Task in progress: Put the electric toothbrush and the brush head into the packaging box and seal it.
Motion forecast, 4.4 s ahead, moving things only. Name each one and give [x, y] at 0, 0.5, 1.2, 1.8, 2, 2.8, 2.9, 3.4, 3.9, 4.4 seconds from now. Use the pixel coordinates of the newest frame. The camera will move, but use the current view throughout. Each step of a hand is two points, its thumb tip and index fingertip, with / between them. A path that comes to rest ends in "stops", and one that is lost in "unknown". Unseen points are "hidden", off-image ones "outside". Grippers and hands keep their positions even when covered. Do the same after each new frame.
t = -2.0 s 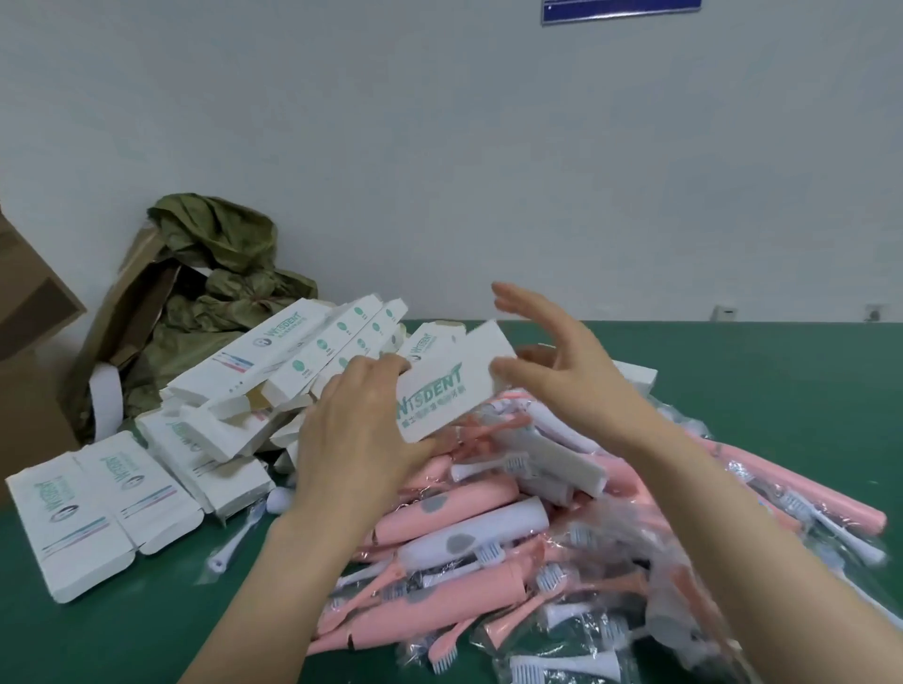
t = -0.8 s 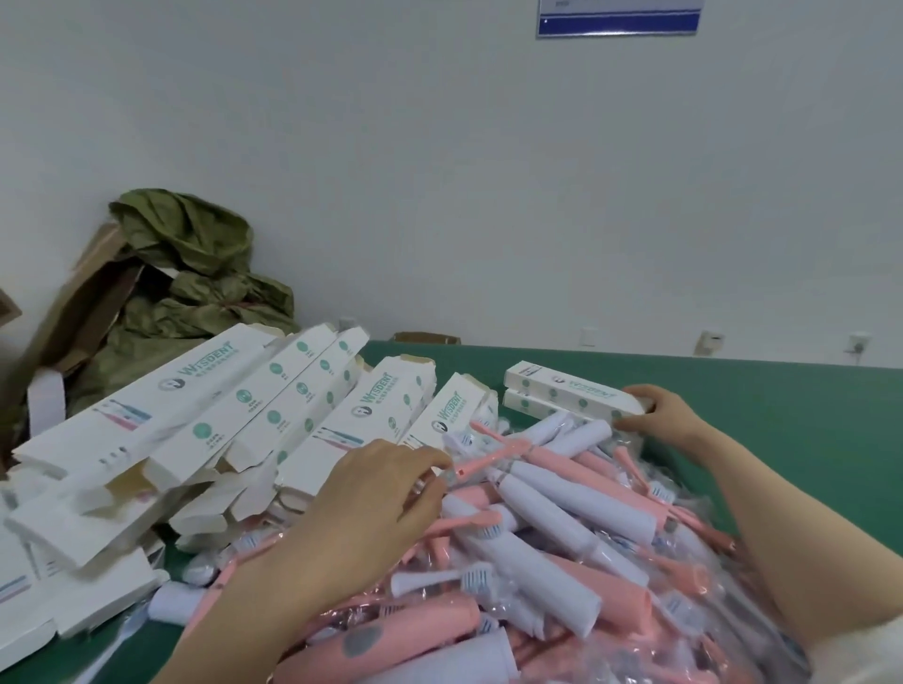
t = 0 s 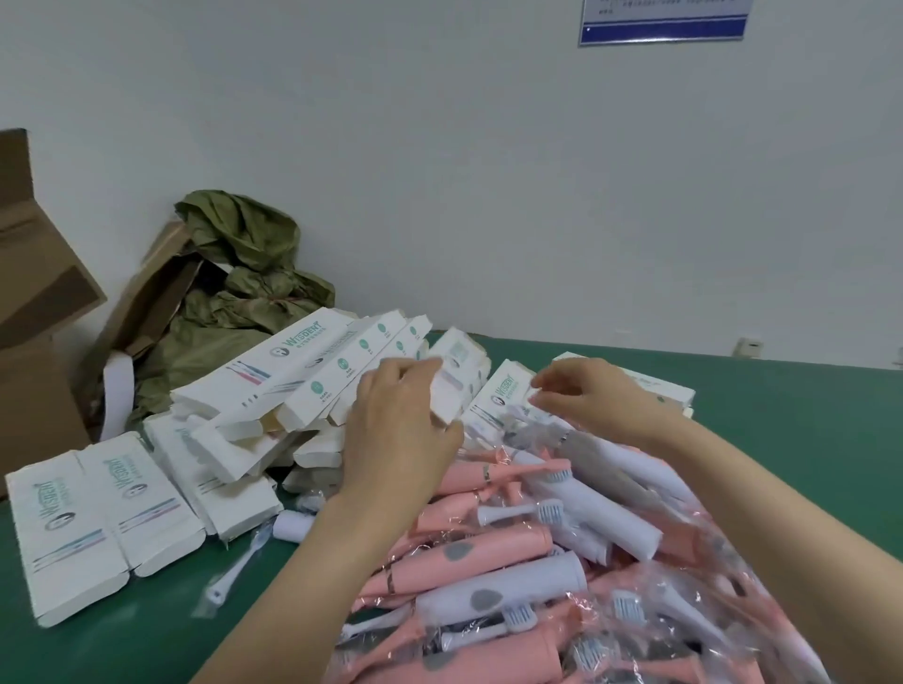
white Wisdent toothbrush box: [444, 378] [498, 310] [511, 323] [501, 329] [501, 328] [480, 286] [465, 277] [505, 358] [495, 381] [495, 383]
left hand: [455, 407]/[443, 342] [518, 342]/[505, 259] [540, 365]/[535, 276] [539, 359]/[521, 282] [531, 351]/[516, 284] [526, 315]/[481, 238] [491, 295]/[416, 232] [462, 438]/[409, 326] [510, 422]/[489, 292] [505, 320]/[487, 376]
right hand: [528, 394]/[530, 393] [527, 303]/[486, 301] [553, 286]/[502, 308] [541, 307]/[529, 253] [536, 316]/[530, 258] [595, 271]/[567, 241] [599, 287]/[581, 298] [601, 310]/[603, 310] [540, 325]/[537, 360] [501, 345]/[487, 366]

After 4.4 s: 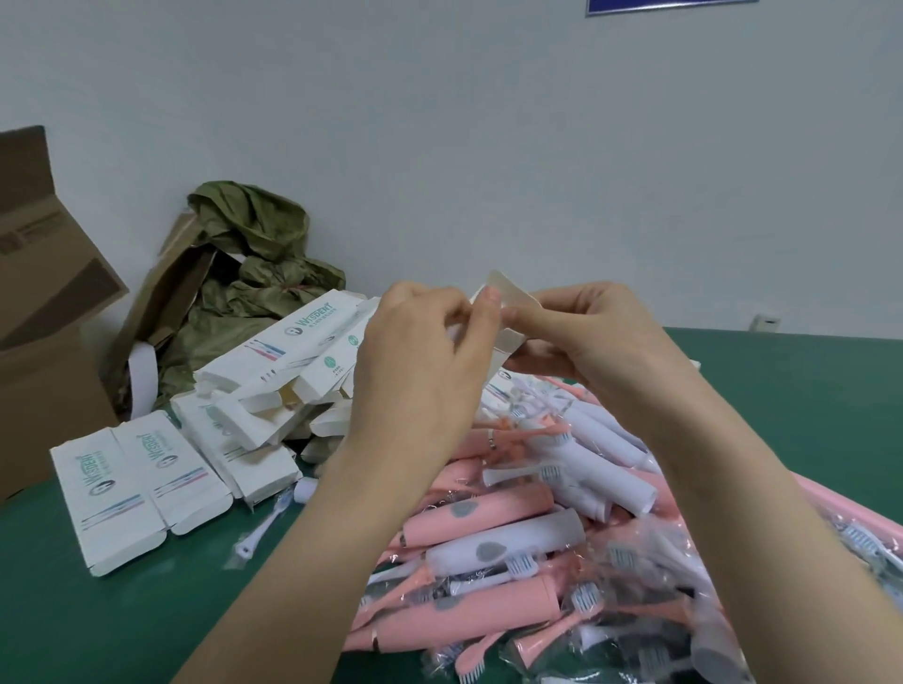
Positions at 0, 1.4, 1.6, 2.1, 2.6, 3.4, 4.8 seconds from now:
white Wisdent toothbrush box: [487, 338] [410, 382] [417, 385] [344, 456] [327, 470] [337, 471] [313, 483]
pink electric toothbrush: [480, 441] [433, 454] [482, 407] [643, 252] [564, 298] hidden hidden
left hand: [499, 287]/[484, 340] [450, 378]/[433, 345] [444, 392]/[432, 354] [456, 408]/[435, 371] [448, 412]/[430, 369] [451, 416]/[426, 362] [453, 424]/[423, 366]
right hand: [498, 312]/[485, 332] [434, 445]/[450, 446] [443, 435]/[450, 435] [627, 255]/[610, 271] [551, 297]/[563, 285] [490, 377]/[483, 370] [407, 386]/[416, 402]

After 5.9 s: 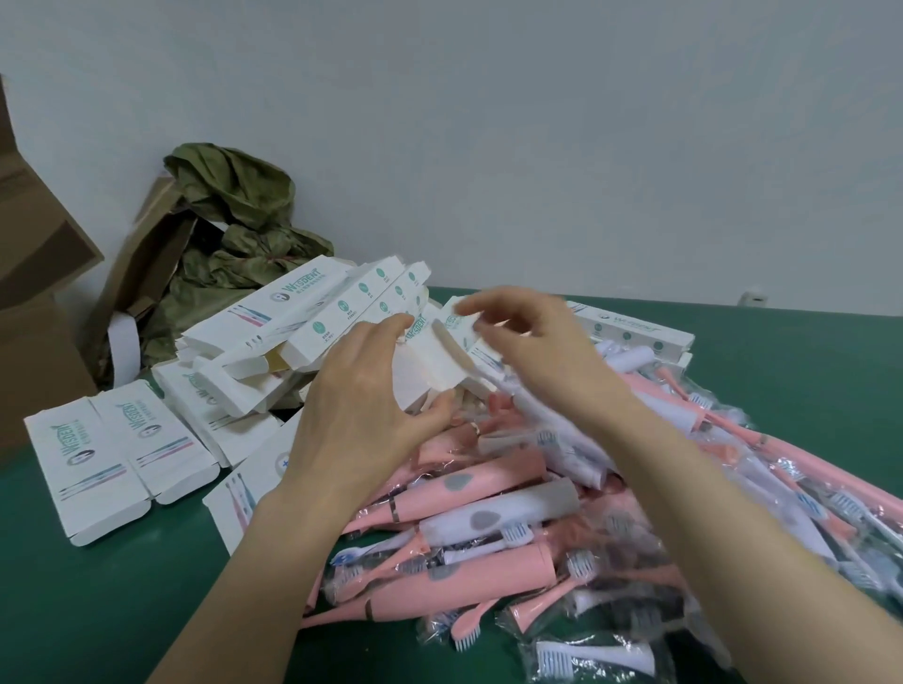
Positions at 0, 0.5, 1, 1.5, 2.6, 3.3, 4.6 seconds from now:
white Wisdent toothbrush box: [317, 437] [314, 443] [313, 441] [309, 442] [298, 449] [322, 432] [388, 381]
wrapped pink brush head: hidden hidden [524, 303] [422, 350] hidden hidden hidden
left hand: [439, 395]/[408, 322] [445, 399]/[417, 335] [446, 398]/[418, 330] [449, 402]/[410, 317] [459, 408]/[420, 317] [475, 380]/[449, 343] [467, 384]/[424, 311]
right hand: [482, 322]/[449, 312] [550, 390]/[536, 398] [515, 295]/[505, 311] [433, 340]/[424, 351] [446, 383]/[418, 398] [460, 352]/[471, 389] [488, 311]/[453, 294]

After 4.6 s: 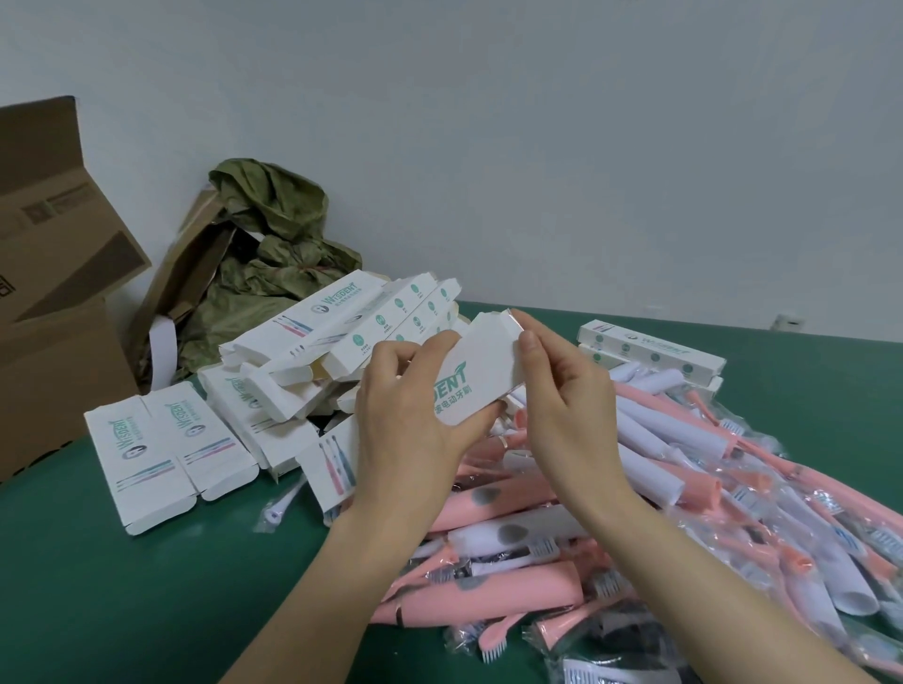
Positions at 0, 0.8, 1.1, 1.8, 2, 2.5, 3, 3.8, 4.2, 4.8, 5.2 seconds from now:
white Wisdent toothbrush box: [430, 398] [582, 300] [674, 294] [657, 319] [650, 324] stops
white Wisdent toothbrush box: [381, 324] [381, 324] [381, 324] [381, 324] [401, 292] [461, 310] [481, 304] [544, 258] [546, 264] [501, 266] [433, 330]
left hand: [498, 402]/[459, 331] [564, 355]/[564, 282] [518, 394]/[521, 384] [514, 393]/[527, 383] [406, 339]/[401, 292] [419, 373]/[421, 322] [483, 339]/[439, 267] [606, 274]/[552, 200] [608, 275]/[570, 220] [515, 273]/[431, 222] [375, 336]/[318, 306]
right hand: [522, 334]/[489, 315] [651, 342]/[643, 278] [693, 319]/[718, 316] [697, 358]/[734, 332] [708, 342]/[725, 318] [486, 300]/[479, 331] [507, 306]/[482, 316] [578, 240]/[573, 184] [590, 242]/[585, 192] [590, 252]/[565, 270] [545, 312]/[533, 327]

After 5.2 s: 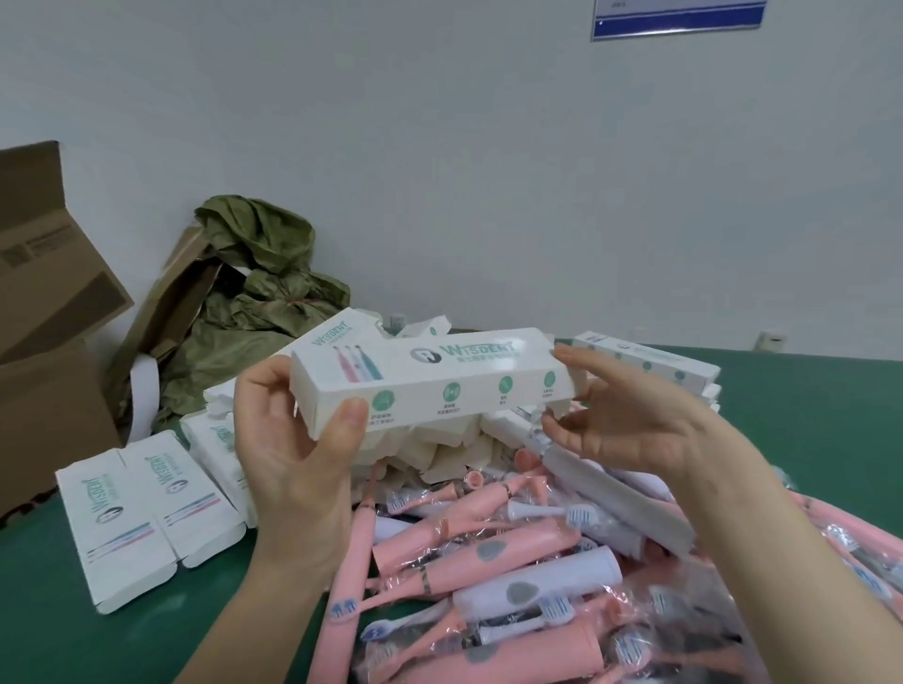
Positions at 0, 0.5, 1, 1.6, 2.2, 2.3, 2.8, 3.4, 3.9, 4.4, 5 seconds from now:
white Wisdent toothbrush box: [430, 378] [475, 365] [539, 337] [510, 368] [485, 381] [474, 407] [316, 525] [315, 526] [315, 536] [313, 536] [324, 538]
white electric toothbrush: [614, 494] [614, 494] [614, 494] [614, 494] [614, 494] [614, 494] [618, 506] [593, 414] [578, 462] hidden hidden
left hand: [372, 395]/[310, 361] [473, 387]/[427, 322] [532, 284]/[544, 323] [571, 395]/[531, 329] [516, 409]/[487, 338] [503, 428]/[471, 369] [459, 464]/[432, 422] [454, 467]/[424, 417] [466, 483]/[429, 418] [474, 480]/[429, 413] [465, 486]/[435, 418]
right hand: [544, 355]/[532, 368] [563, 318]/[585, 315] [540, 319]/[586, 312] [531, 337]/[571, 320] [529, 330]/[514, 362] [556, 356]/[551, 382] [584, 510]/[630, 499] [610, 398]/[594, 401] [599, 460]/[593, 431] [467, 454]/[441, 456] [579, 529]/[586, 499]

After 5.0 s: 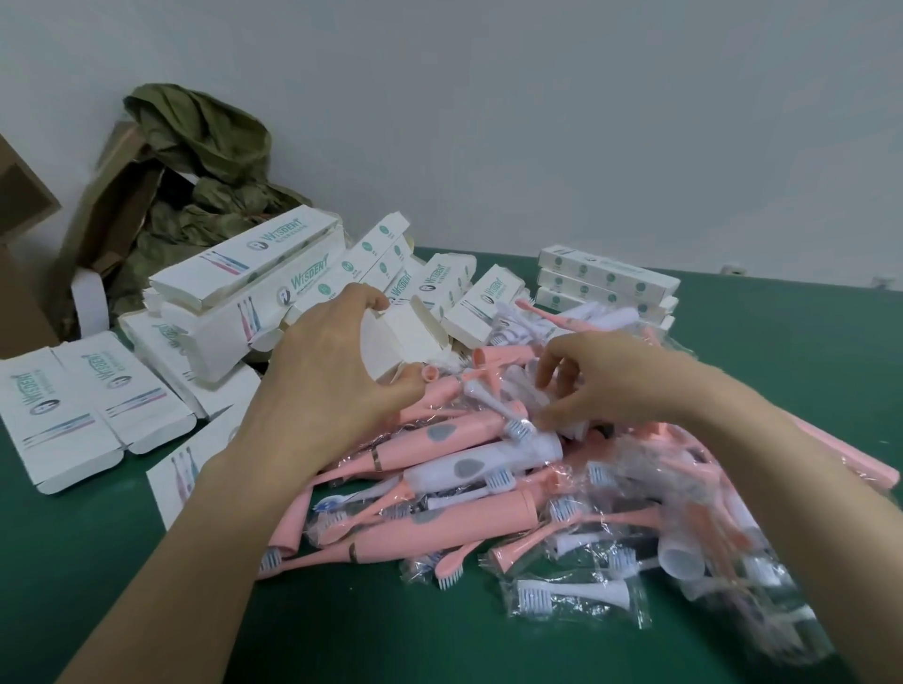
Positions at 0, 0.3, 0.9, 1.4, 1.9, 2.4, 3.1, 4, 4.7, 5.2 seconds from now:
white Wisdent toothbrush box: [268, 416] [268, 418] [267, 414] [258, 416] [260, 417] [264, 415] [264, 415] [289, 397] [297, 387] [310, 377]
wrapped white brush head: [543, 399] [531, 310] [407, 322] hidden hidden hidden hidden hidden hidden hidden
wrapped white brush head: [498, 409] [498, 409] [498, 409] [498, 409] [499, 415] [427, 302] [403, 308] hidden hidden hidden
left hand: [413, 366]/[386, 304] [420, 370]/[392, 308] [426, 364]/[389, 302] [414, 361]/[382, 289] [414, 370]/[388, 292] [422, 367]/[389, 297] [427, 369]/[391, 293] [472, 415]/[413, 254] [445, 368]/[413, 288] [422, 347]/[372, 304]
right hand: [526, 414]/[536, 388] [562, 294]/[551, 310] [403, 298]/[399, 311] [415, 320]/[400, 352] [498, 457]/[521, 435] [467, 317]/[478, 350] [409, 303]/[391, 281] [430, 317]/[444, 353] [428, 321]/[396, 322] [415, 313]/[392, 279]

